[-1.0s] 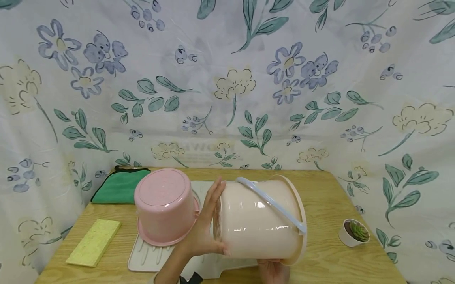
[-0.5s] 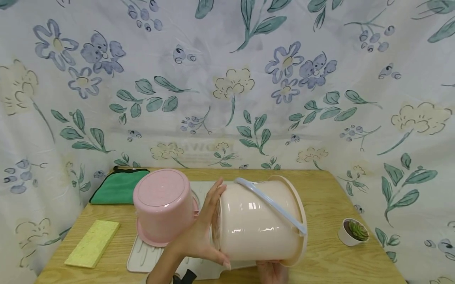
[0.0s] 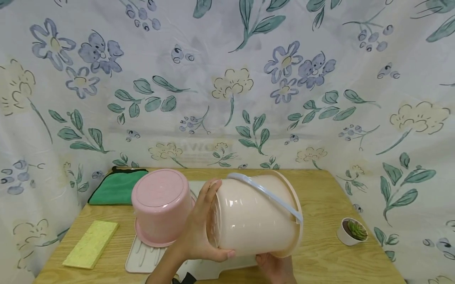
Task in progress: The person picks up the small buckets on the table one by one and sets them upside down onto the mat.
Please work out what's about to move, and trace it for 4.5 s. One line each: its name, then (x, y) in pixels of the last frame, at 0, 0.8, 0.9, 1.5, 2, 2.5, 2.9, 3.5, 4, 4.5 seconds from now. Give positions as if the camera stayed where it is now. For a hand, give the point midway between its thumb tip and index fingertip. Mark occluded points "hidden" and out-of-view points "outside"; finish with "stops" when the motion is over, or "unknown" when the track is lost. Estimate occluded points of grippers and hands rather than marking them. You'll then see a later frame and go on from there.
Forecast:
cream bucket with light blue handle: (256, 215) (243, 204) (243, 204) (240, 205) (235, 204) (231, 205) (230, 207) (229, 210) (231, 208) hidden
left hand: (225, 216) (220, 212) (221, 212) (223, 216) (224, 216) (227, 214) (230, 216) (233, 213) (237, 202) unknown
right hand: (267, 236) (264, 241) (263, 243) (257, 245) stops

